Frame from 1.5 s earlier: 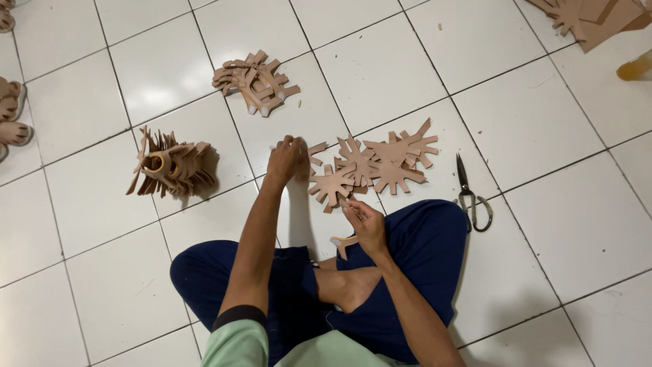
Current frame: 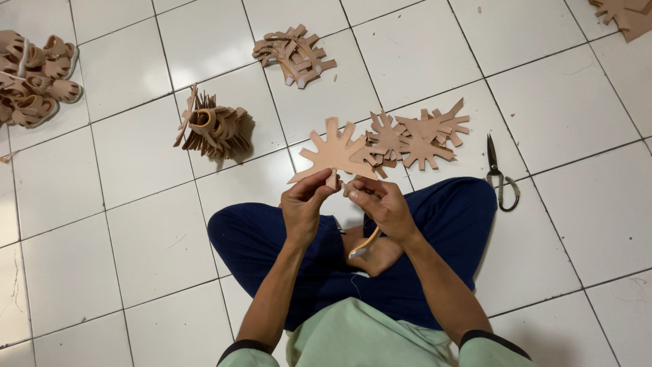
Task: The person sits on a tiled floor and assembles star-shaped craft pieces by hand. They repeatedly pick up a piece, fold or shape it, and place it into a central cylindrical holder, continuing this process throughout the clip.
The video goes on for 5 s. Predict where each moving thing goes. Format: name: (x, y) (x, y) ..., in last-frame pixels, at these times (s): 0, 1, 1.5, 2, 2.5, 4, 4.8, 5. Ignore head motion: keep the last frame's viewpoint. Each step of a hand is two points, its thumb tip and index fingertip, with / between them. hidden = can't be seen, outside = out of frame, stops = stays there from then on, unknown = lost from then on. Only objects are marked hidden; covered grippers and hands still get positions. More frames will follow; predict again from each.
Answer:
tan star-shaped cutout: (334, 155) (343, 166) (350, 184) (354, 166) (347, 168) (343, 163) (366, 178) (366, 174)
tan strap with white fastener: (368, 241) (369, 238) (376, 243) (371, 228) (395, 240) (380, 220) (361, 239) (364, 239)
left hand: (331, 188)/(329, 171) (344, 198)/(343, 198) (345, 198)/(357, 200) (350, 198)/(348, 191) (345, 194)/(345, 182) (351, 191)/(350, 176) (348, 200)/(343, 191) (346, 200)/(337, 202)
right hand: (351, 192)/(347, 193) (357, 198)/(355, 188) (361, 213)/(356, 198) (360, 189)/(362, 194) (375, 187)/(360, 181) (357, 192)/(360, 177) (353, 210)/(350, 196) (359, 209)/(357, 196)

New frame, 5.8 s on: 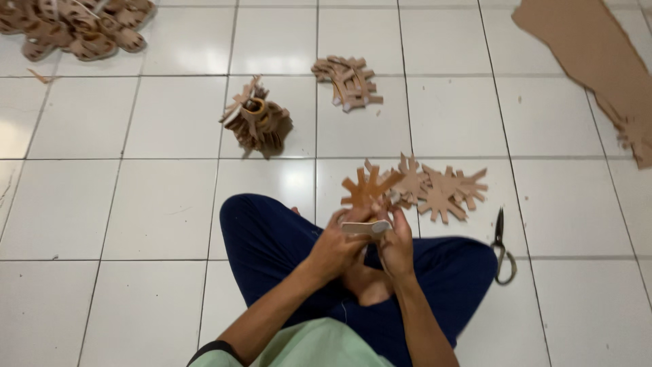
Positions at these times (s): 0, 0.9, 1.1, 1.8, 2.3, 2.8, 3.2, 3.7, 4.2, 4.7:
tan star-shaped cutout: (369, 191) (365, 165) (365, 167) (343, 173) (356, 171) (374, 145) (406, 186) (432, 229) (418, 222) (339, 150)
tan strap with white fastener: (365, 227) (353, 206) (353, 197) (348, 209) (357, 201) (356, 177) (374, 196) (392, 223) (379, 220) (356, 175)
black metal scissors: (500, 247) (500, 247) (500, 247) (500, 247) (500, 247) (495, 240) (518, 254) (395, 230) (388, 253) (366, 215)
left hand: (370, 244)/(378, 227) (354, 219)/(358, 214) (345, 204)/(350, 197) (351, 214)/(353, 204) (311, 188)/(315, 191) (346, 182)/(346, 176) (358, 192)/(358, 182) (377, 216)/(379, 205) (370, 214)/(372, 202) (339, 191)/(342, 176)
right hand: (381, 212)/(377, 204) (385, 194)/(378, 185) (378, 198)/(374, 188) (365, 203)/(368, 194) (372, 201)/(377, 199) (495, 241)/(505, 242) (502, 257)/(525, 251) (391, 270)/(396, 263) (384, 275)/(383, 263) (361, 233)/(371, 216)

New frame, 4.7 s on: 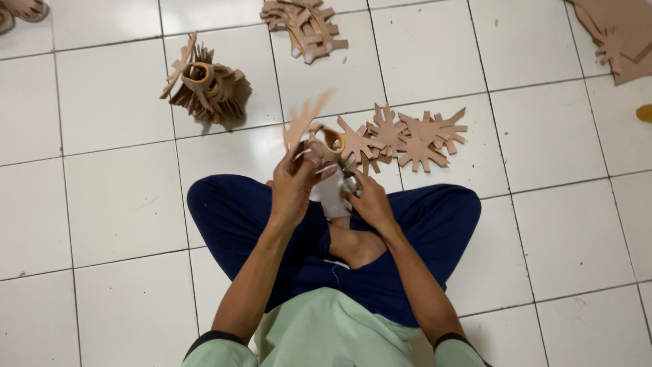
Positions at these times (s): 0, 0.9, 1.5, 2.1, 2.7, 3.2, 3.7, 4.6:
tan star-shaped cutout: (305, 118) (233, 104) (205, 55) (202, 49) stops
tan strap with white fastener: (328, 144) (237, 137) (216, 76) (215, 64) stops
black metal scissors: (347, 175) (335, 187) (335, 187) (327, 172) (327, 183) (321, 179) (325, 184) (357, 183)
pile of tan straps: (304, 29) (304, 29) (304, 29) (304, 29) (304, 29) (305, 30) (313, 82) (310, 75)
left hand: (314, 159)/(315, 142) (259, 139)/(255, 124) (257, 101)/(233, 83) (235, 116)/(213, 107) (321, 97)/(309, 71) (324, 66)/(310, 38) (305, 60)/(294, 51) (322, 181)/(319, 171)
right hand: (344, 195)/(352, 175) (271, 122)/(265, 107) (239, 63)/(234, 53) (331, 176)/(335, 163) (328, 182)/(331, 175) (316, 194)/(318, 188) (315, 183)/(319, 176) (325, 189)/(329, 175)

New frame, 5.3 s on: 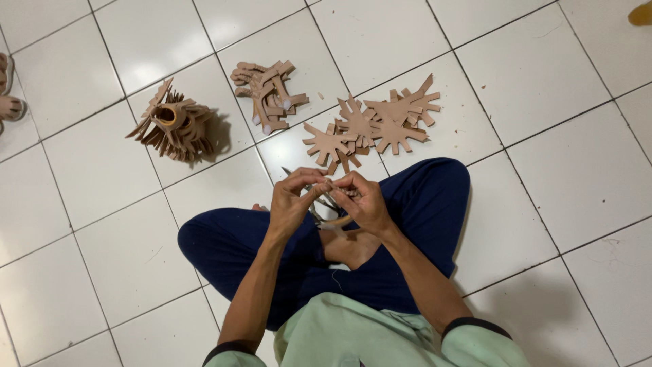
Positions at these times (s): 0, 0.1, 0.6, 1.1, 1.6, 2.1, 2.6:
tan strap with white fastener: (340, 217) (350, 233) (376, 227) (370, 230) (376, 230) (373, 238) (366, 220)
tan star-shaped cutout: hidden hidden (343, 154) (341, 157) (314, 139) (319, 150) (328, 154)
left hand: (328, 187)/(329, 182) (334, 194)/(335, 189) (335, 130)/(326, 124) (341, 146)/(337, 122) (303, 153)/(307, 146) (318, 178)/(316, 165) (327, 185)/(321, 163)
right hand: (332, 194)/(333, 189) (339, 202)/(339, 195) (360, 178)/(361, 176) (356, 177)/(358, 174) (357, 179)/(355, 176) (343, 188)/(337, 185) (339, 185)/(339, 177)

